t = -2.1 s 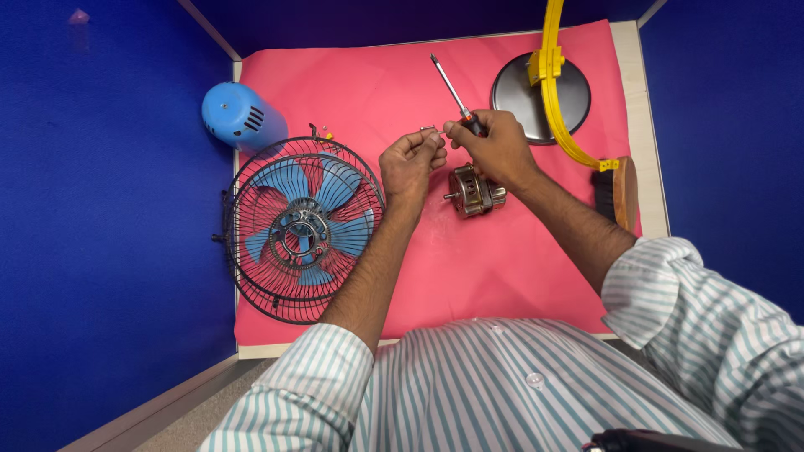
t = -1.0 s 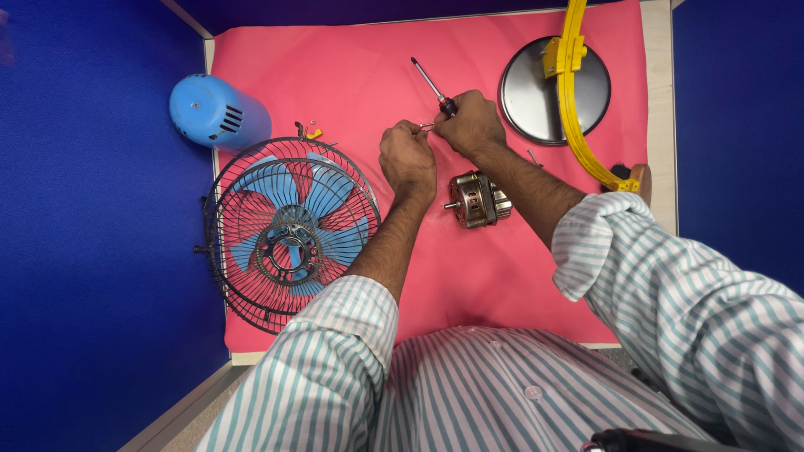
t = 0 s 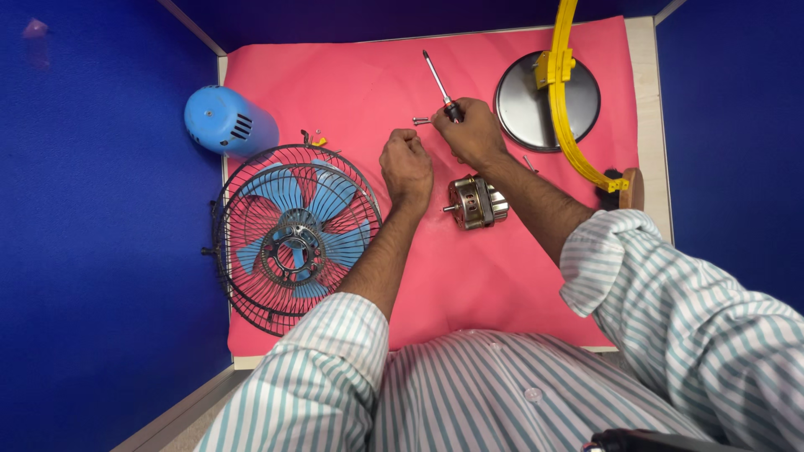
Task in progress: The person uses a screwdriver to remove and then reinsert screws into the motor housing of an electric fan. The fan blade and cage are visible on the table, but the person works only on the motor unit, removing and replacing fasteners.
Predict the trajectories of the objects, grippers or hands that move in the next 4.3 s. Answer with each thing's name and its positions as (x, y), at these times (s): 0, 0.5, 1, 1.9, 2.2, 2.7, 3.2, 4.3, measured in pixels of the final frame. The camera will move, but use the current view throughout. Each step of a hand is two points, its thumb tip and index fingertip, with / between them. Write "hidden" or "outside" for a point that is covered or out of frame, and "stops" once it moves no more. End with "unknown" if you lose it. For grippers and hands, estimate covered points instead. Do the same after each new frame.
screwdriver with dark handle: (448, 102) (495, 120) (515, 204) (521, 251) (523, 214) (505, 213) (484, 217) (494, 210)
metal fan motor: (476, 202) (476, 200) (467, 207) (476, 221) (483, 219) (475, 230) (466, 231) (468, 226)
left hand: (414, 136)/(411, 134) (485, 212)/(462, 171) (470, 252)/(453, 187) (450, 218)/(478, 230) (452, 205)/(468, 209) (486, 257)/(469, 223) (482, 262)/(453, 217) (483, 242)/(442, 211)
right hand: (436, 117)/(444, 126) (485, 148)/(492, 133) (504, 217)/(500, 206) (503, 214)/(494, 220) (492, 236)/(502, 207) (482, 250)/(489, 206) (484, 259)/(473, 222) (474, 238)/(491, 193)

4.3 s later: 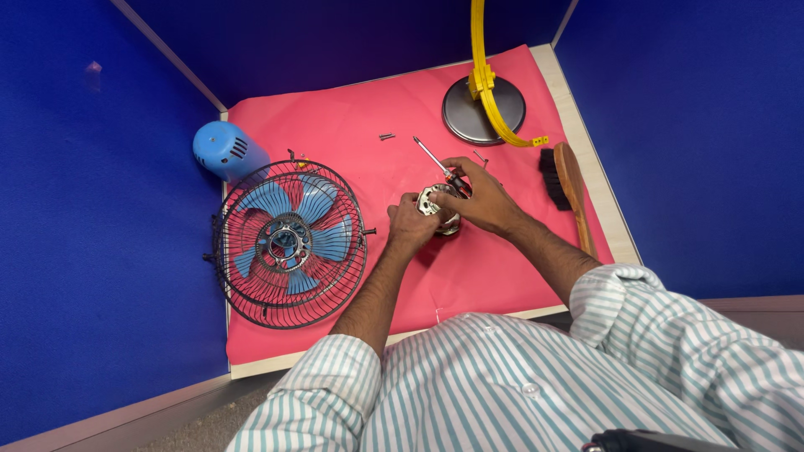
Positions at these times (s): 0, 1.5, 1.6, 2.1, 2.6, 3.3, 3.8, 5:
screwdriver with dark handle: (450, 176) (475, 187) (471, 189) (473, 181) (472, 180) (477, 181) (477, 181) (471, 185)
metal fan motor: (438, 208) (432, 189) stops
left hand: (450, 214)/(414, 199) (437, 191)/(401, 196) (441, 191)/(413, 205) (442, 182)/(441, 205) (443, 186)/(422, 206) (443, 187)/(442, 200) stops
right hand: (436, 200)/(447, 165) (478, 184)/(496, 144) (474, 190)/(489, 153) (479, 186)/(488, 155) (478, 182)/(486, 148) (485, 176)/(501, 141) (486, 176)/(499, 142) (475, 195)/(481, 167)

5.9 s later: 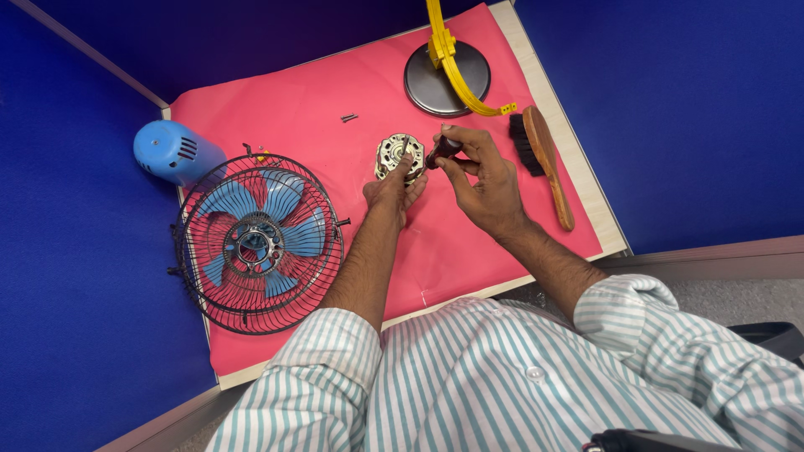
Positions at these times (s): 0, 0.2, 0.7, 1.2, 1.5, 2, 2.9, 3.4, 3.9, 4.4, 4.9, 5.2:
screwdriver with dark handle: (437, 156) (434, 154) (442, 145) (427, 141) (426, 142) (427, 143) (441, 141) (440, 136) (448, 142) (451, 143) (453, 148) (454, 149)
metal fan motor: (401, 158) (400, 157) (399, 157) (399, 157) (399, 157) (399, 156) (399, 156) (400, 154) (393, 178) (398, 179) (400, 177) (393, 177)
left hand: (409, 156)/(408, 170) (409, 155)/(409, 169) (407, 154)/(409, 174) (408, 153)/(409, 172) (408, 154)/(410, 171) (408, 151)/(410, 172) (408, 151)/(410, 170) (412, 149)/(404, 175) (399, 162)/(381, 187) (404, 157)/(379, 173) (419, 151)/(371, 173) (374, 146)/(366, 178)
right hand: (443, 162)/(446, 130) (438, 161)/(441, 129) (444, 137)/(466, 102) (426, 148)/(425, 111) (424, 145)/(423, 120) (424, 137)/(426, 119) (452, 136)/(455, 95) (441, 135)/(453, 88) (466, 126)/(489, 85) (470, 121)/(496, 90) (474, 125)/(499, 95) (475, 127)/(500, 97)

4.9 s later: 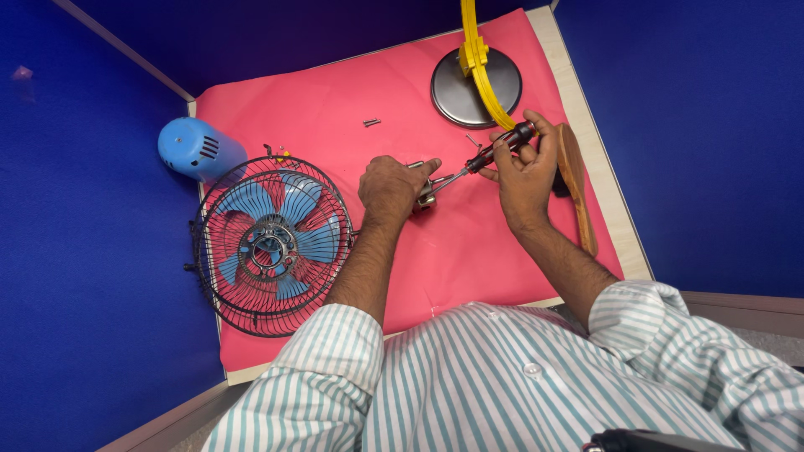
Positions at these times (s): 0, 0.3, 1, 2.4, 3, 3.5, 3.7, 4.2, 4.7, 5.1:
screwdriver with dark handle: (476, 163) (477, 164) (478, 167) (480, 192) (485, 203) (491, 200) (492, 201) (493, 202) (492, 199) (493, 195)
left hand: (441, 164)/(392, 181) (396, 156)/(386, 186) (413, 214)/(403, 167) (430, 217)/(411, 180) (427, 196)/(407, 172) (413, 168)/(417, 161) (420, 166)/(420, 163) stops
right hand: (499, 143)/(526, 115) (500, 145)/(527, 117) (503, 154)/(533, 125) (506, 192)/(520, 186) (501, 204)/(502, 222) (505, 202)/(501, 214) (508, 202)/(504, 216) (499, 220)/(501, 206) (501, 206)/(497, 203) (507, 190)/(504, 209)

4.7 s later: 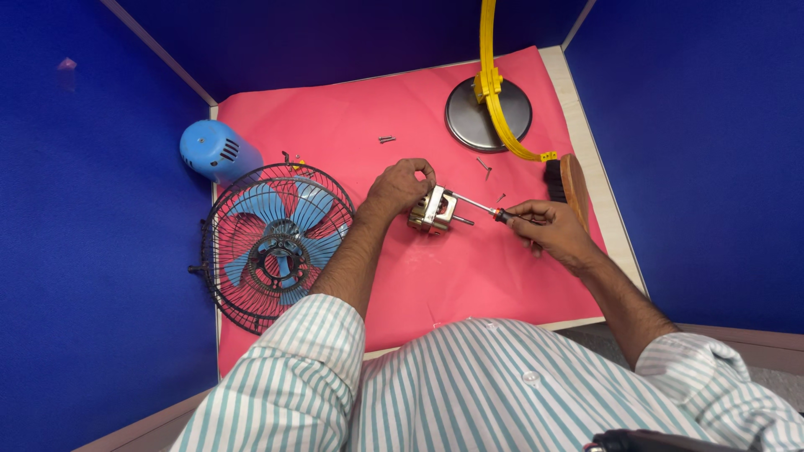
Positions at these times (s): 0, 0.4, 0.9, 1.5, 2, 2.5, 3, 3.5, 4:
screwdriver with dark handle: (500, 215) (501, 212) (496, 214) (490, 232) (494, 228) stops
metal fan motor: (433, 210) (434, 209) (431, 217) (422, 231) stops
left hand: (431, 183)/(431, 181) (431, 183)/(429, 183) (425, 192)/(426, 190) (417, 207)/(418, 208) (414, 212)/(418, 213) (416, 210)/(417, 211) (415, 212)/(416, 212) (413, 213)/(412, 210) (394, 238)/(408, 224)
right hand: (509, 222)/(505, 219) (515, 208)/(511, 226) (506, 232)/(504, 216) (496, 249)/(495, 235) (504, 243)/(499, 229) (504, 235)/(499, 232) (508, 220)/(502, 241) (503, 243)/(495, 222) (502, 218)/(502, 233)

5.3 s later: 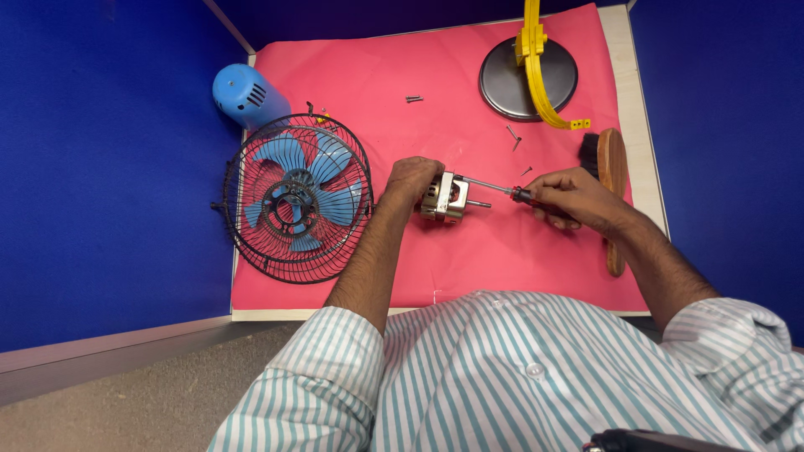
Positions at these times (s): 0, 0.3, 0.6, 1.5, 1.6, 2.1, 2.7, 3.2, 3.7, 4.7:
left hand: (443, 167)/(439, 172) (439, 171)/(437, 179) (437, 169)/(438, 174) (442, 172)/(440, 182) (440, 171)/(439, 178) (434, 172)/(444, 172) (440, 176)/(444, 177) (432, 176)/(446, 175) (443, 174)/(445, 179) (433, 182)/(431, 183)
right hand: (531, 193)/(527, 206) (526, 206)/(517, 191) (538, 189)/(532, 207) (531, 205)/(524, 194) (529, 206)/(524, 196) (541, 188)/(533, 208) (543, 198)/(534, 209) (538, 204)/(528, 197) stops

